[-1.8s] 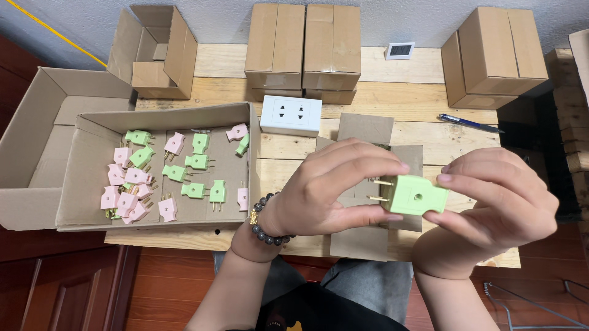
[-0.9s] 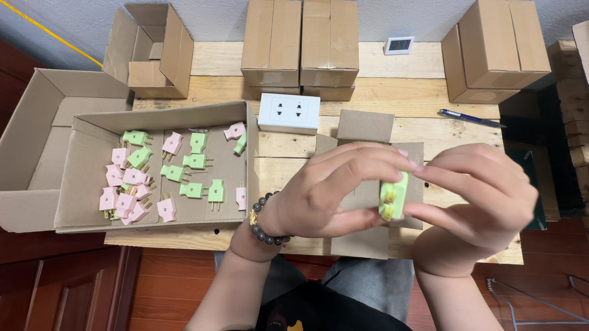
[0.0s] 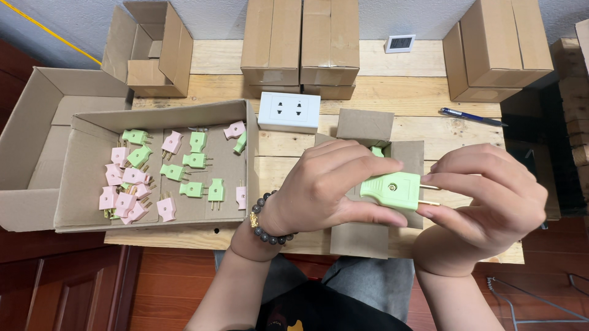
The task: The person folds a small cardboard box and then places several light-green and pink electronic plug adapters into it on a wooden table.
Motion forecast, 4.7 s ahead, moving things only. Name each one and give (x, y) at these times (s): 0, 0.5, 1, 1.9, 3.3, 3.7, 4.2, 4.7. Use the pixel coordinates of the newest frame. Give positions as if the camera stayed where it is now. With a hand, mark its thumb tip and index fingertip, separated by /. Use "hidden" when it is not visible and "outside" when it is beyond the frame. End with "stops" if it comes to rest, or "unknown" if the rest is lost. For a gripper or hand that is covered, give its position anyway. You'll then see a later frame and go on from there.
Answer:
light-green plug adapter: (393, 190) (402, 186) (401, 193) (404, 181) (322, 104) (307, 99) (295, 95) (295, 104)
left hand: (402, 224)/(392, 167) (391, 185)/(402, 163) (397, 213)/(403, 170) (405, 194)/(407, 149) (329, 126)/(315, 97) (280, 103)/(279, 97) (293, 108)/(291, 96) (293, 112)/(288, 98)
right hand: (411, 205)/(425, 179) (413, 201)/(433, 181) (414, 198)/(428, 176) (414, 196)/(433, 168) (422, 108)/(412, 109) (400, 111)/(390, 111) (401, 112)/(388, 112) (397, 108)/(384, 110)

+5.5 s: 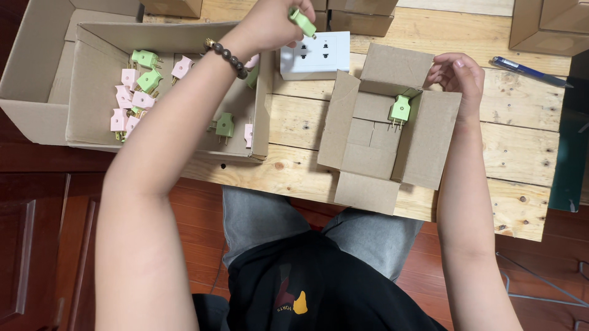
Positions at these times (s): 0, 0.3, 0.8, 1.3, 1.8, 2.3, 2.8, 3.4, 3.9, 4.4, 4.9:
light-green plug adapter: (303, 23) (301, 44) (305, 38) (310, 32) (315, 25) (326, 53) (325, 39) (326, 39) (401, 96) (386, 106) (378, 128)
left hand: (295, 38)/(311, 28) (297, 53)/(303, 38) (295, 48)/(302, 46) (291, 49)/(302, 44) (311, 32)/(321, 36) (315, 48)/(328, 47) (325, 64)/(325, 41) (332, 57)/(323, 45) (405, 116)/(393, 80) (367, 122)/(372, 105) (360, 112)/(374, 96)
right hand: (448, 63)/(432, 64) (446, 63)/(431, 65) (449, 67)/(433, 67) (447, 65)/(430, 66) (446, 66)/(431, 66) (447, 65)/(431, 66) (443, 66)/(428, 66) (445, 68)/(429, 68) (446, 68)/(431, 68) (446, 67)/(430, 69) (479, 64)/(426, 63)

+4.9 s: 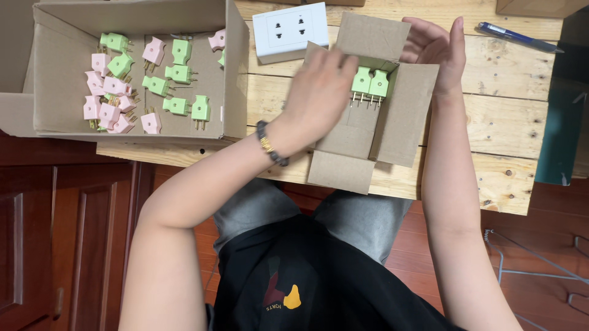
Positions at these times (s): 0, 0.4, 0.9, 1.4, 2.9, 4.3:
light-green plug adapter: (179, 74) (179, 74) (185, 77) (191, 35) (398, 104) (405, 111)
small open cardboard box: (361, 105) (349, 134) (336, 152) stops
left hand: (331, 84)/(344, 67) (294, 154)/(297, 130) (161, 90)/(185, 68) (201, 67)/(168, 30) (362, 92)/(377, 54) (360, 107)/(372, 62)
right hand: (451, 26)/(399, 30) (394, 67)/(378, 72) (401, 61)/(373, 61) (403, 60)/(372, 60) (398, 122)/(428, 90) (406, 133)/(442, 92)

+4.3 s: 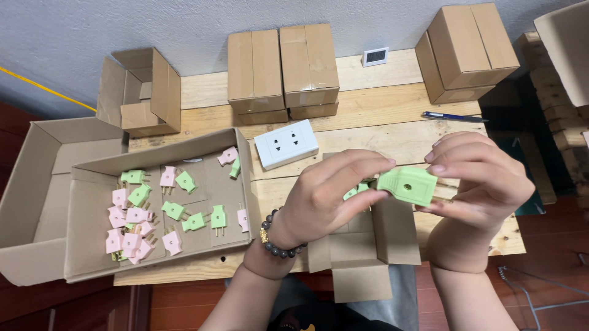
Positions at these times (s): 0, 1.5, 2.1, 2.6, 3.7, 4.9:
light-green plug adapter: (408, 185) (378, 174) (396, 172) (401, 184) (397, 169) (397, 174)
left hand: (385, 194)/(387, 166) (365, 186)/(370, 157) (382, 180)/(391, 152) (390, 186)/(400, 166) (391, 196)/(380, 145) (380, 175)/(390, 151)
right hand: (418, 203)/(433, 171) (388, 182)/(404, 152) (397, 185)/(425, 161) (399, 177)/(399, 147) (409, 184)/(415, 153) (402, 196)/(417, 179)

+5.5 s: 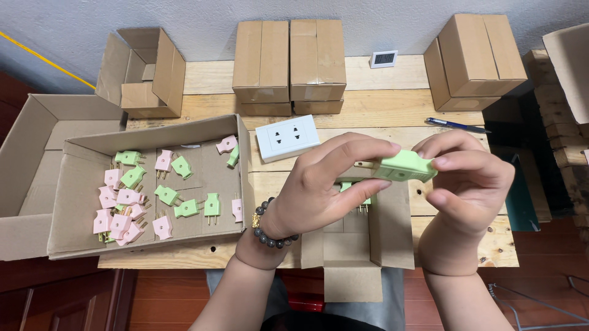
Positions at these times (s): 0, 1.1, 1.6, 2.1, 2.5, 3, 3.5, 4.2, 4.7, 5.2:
light-green plug adapter: (405, 167) (400, 173) (408, 173) (430, 184) (419, 167) (409, 175) (412, 188) (313, 117) hidden hidden
left hand: (387, 182)/(391, 152) (398, 191)/(405, 162) (384, 171)/(395, 142) (398, 202)/(409, 161) (389, 178)/(398, 145) (380, 180)/(390, 170) (401, 190)/(413, 167) (320, 139)/(305, 112) (288, 139)/(287, 124) (293, 143)/(291, 128)
right hand: (427, 190)/(434, 165) (406, 156)/(391, 141) (415, 200)/(432, 173) (448, 207)/(461, 174) (446, 185)/(450, 155) (423, 191)/(436, 175) (425, 173)/(410, 157) (370, 115)/(366, 101) (324, 142)/(322, 121) (305, 163)/(304, 121)

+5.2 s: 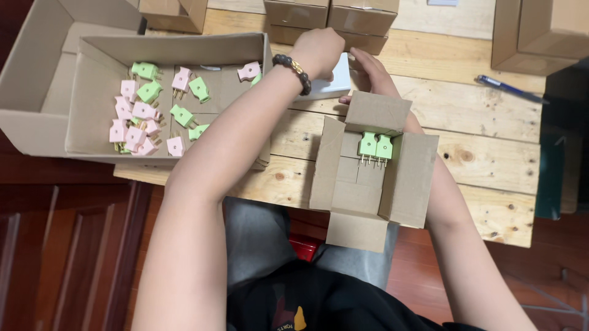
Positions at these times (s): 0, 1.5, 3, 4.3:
left hand: (329, 80)/(330, 63) (311, 58)/(317, 65) (353, 141)/(358, 140) (265, 77)/(261, 74)
right hand: (339, 103)/(348, 54) (338, 101)/(345, 58) (342, 97)/(349, 67) (344, 101)/(344, 61)

